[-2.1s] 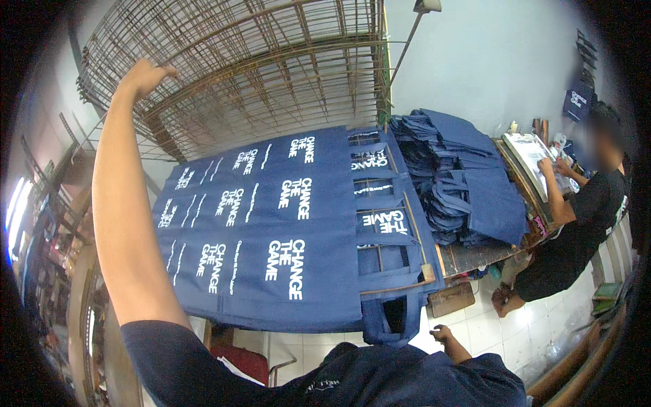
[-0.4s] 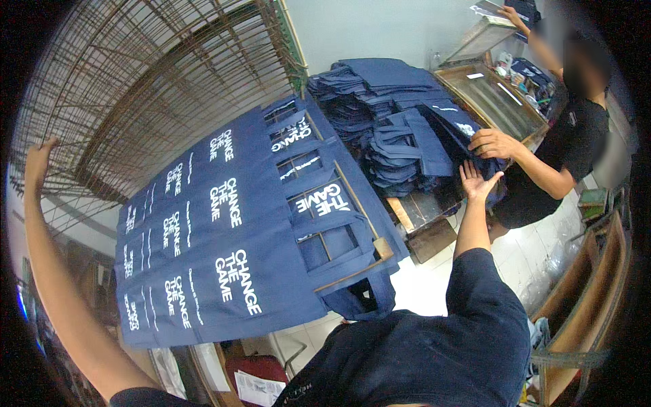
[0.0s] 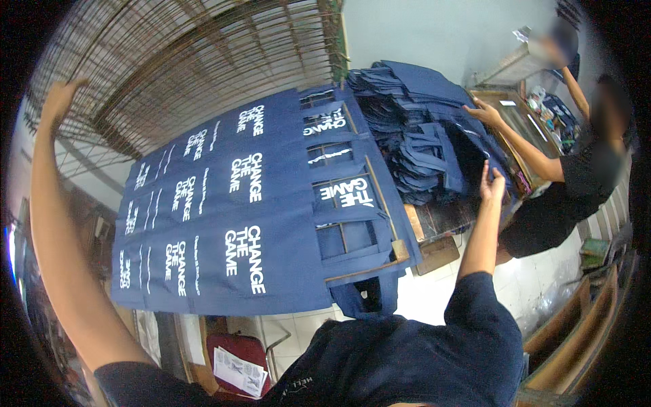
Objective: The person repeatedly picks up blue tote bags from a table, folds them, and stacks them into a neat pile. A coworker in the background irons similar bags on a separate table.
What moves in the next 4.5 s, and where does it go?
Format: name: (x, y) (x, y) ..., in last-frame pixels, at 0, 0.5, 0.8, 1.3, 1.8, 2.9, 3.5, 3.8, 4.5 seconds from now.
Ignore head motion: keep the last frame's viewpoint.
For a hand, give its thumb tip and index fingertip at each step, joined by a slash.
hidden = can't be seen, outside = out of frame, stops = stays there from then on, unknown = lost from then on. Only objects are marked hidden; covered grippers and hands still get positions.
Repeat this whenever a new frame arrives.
navy printed tote bag: (464, 140) (429, 90) (363, 57) (309, 114) (312, 93) (306, 112) stops
hinged wire drying rack shelf: (198, 66) (169, 86) (156, 94) (141, 109) (124, 110) stops
left hand: (81, 79)/(74, 84) (88, 46)/(82, 45) (94, 32)/(82, 35) (94, 41)/(86, 35) (92, 48)/(85, 40) stops
right hand: (496, 168)/(492, 165) (497, 51)/(484, 40) (383, 6)/(388, 5) (321, 131)/(325, 128) (330, 129)/(323, 115) (310, 145)/(314, 141) (318, 131)/(326, 131) (312, 129)/(318, 129) (314, 129)/(311, 124)

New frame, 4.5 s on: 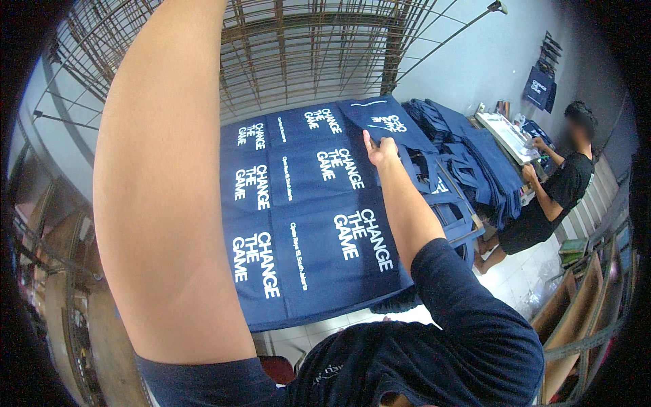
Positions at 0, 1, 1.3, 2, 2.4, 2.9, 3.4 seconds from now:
hinged wire drying rack shelf: (275, 49) (277, 66) (277, 64) (302, 54) (298, 50) (292, 58) (268, 40)
right hand: (383, 137)/(377, 133) (434, 109)/(433, 111) (473, 167)/(476, 167) (427, 174)/(440, 167) (427, 159)/(436, 153) (489, 159)/(492, 156) (503, 205)/(482, 208)

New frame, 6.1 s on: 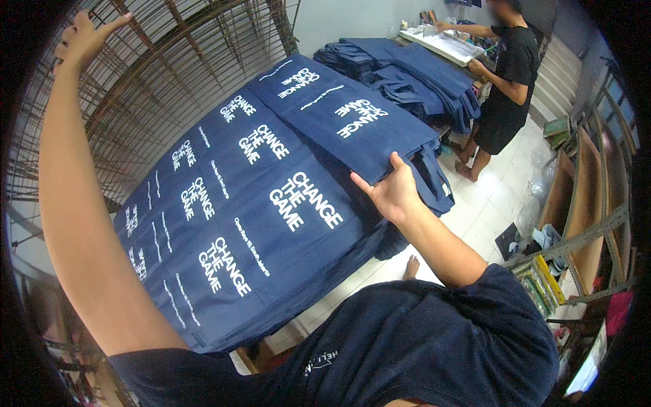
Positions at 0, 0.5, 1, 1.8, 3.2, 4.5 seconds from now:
hinged wire drying rack shelf: hidden (166, 80) (244, 158) (225, 192) stops
navy printed tote bag: hidden hidden hidden hidden (461, 59) (436, 46)
right hand: (394, 152)/(376, 151) (384, 207)/(359, 201) (447, 176)/(435, 179) (468, 197)/(466, 200) (437, 48)/(437, 46) (511, 30)/(513, 16)

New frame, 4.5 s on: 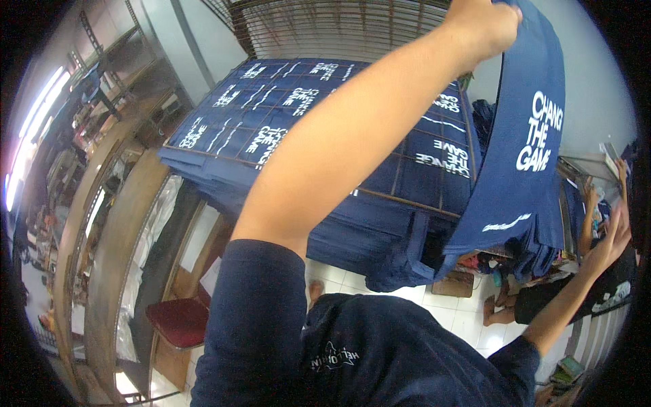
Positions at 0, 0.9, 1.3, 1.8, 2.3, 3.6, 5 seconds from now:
navy printed tote bag: (527, 137) (236, 63) (228, 36) (257, 69) stops
navy printed tote bag: hidden hidden hidden hidden hidden (555, 197) (504, 47)
left hand: (525, 6)/(506, 14) (196, 52)/(198, 53) (178, 46)/(180, 48) (198, 276)/(199, 278) (240, 321)/(241, 324) (276, 284)/(275, 282) (416, 178)/(470, 212)
right hand: (616, 212)/(629, 205) (289, 59)/(297, 47) (265, 48)/(277, 29) (286, 73)/(296, 67) (282, 71)/(289, 71) (561, 246)/(551, 245) (592, 63)/(581, 33)

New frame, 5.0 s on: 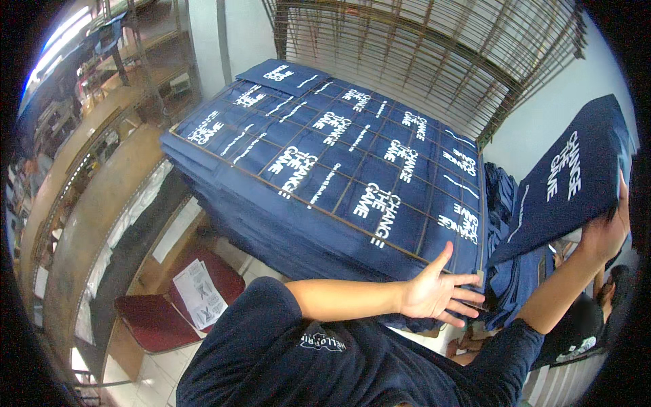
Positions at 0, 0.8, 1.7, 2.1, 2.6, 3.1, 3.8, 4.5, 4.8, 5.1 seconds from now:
navy printed tote bag: (565, 175) (354, 104) (342, 90) (338, 87) (349, 93) stops
left hand: (447, 245)/(483, 280) (318, 118)/(320, 109) (306, 86)/(303, 83) (287, 91)/(285, 87) (290, 94)/(290, 90) (285, 92)/(288, 79) (165, 146)/(156, 132) (220, 192)/(212, 177) (213, 208)/(205, 194) (218, 220)/(208, 206)
right hand: (612, 189)/(614, 163) (470, 135)/(476, 134) (400, 121)/(405, 121) (400, 120)/(409, 121) (401, 120)/(417, 121) (397, 121)/(407, 124) (553, 156)/(563, 167) (518, 302)/(502, 290) (510, 280)/(500, 291) (516, 285)/(513, 283)

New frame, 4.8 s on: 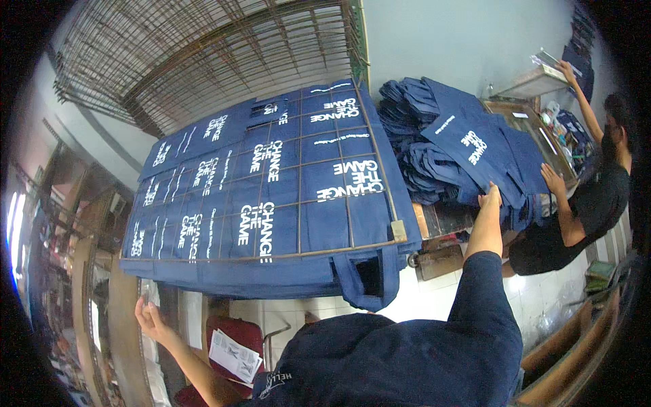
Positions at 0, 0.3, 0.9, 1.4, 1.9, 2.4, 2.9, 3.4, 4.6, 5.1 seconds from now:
navy printed tote bag: (469, 146) (477, 143) (450, 67) (271, 50) (246, 132) (242, 96) (271, 111) (273, 109) (268, 112) (266, 111)
left hand: (149, 304)/(141, 298) (153, 311)/(144, 305) (308, 266)/(310, 240) (271, 209)/(322, 199) (229, 197)/(230, 172) (178, 140)/(175, 132) (188, 310)/(179, 303) (264, 368)/(261, 371) (265, 352)/(265, 353) (266, 339)/(265, 341)
right hand: (491, 180)/(490, 195) (503, 177)/(500, 177) (458, 5)/(455, 5) outside (371, 35)/(380, 19) (328, 75)/(332, 71) (320, 102)/(323, 98) (324, 100)/(325, 99) (330, 104)/(355, 87) (403, 79)/(415, 69)

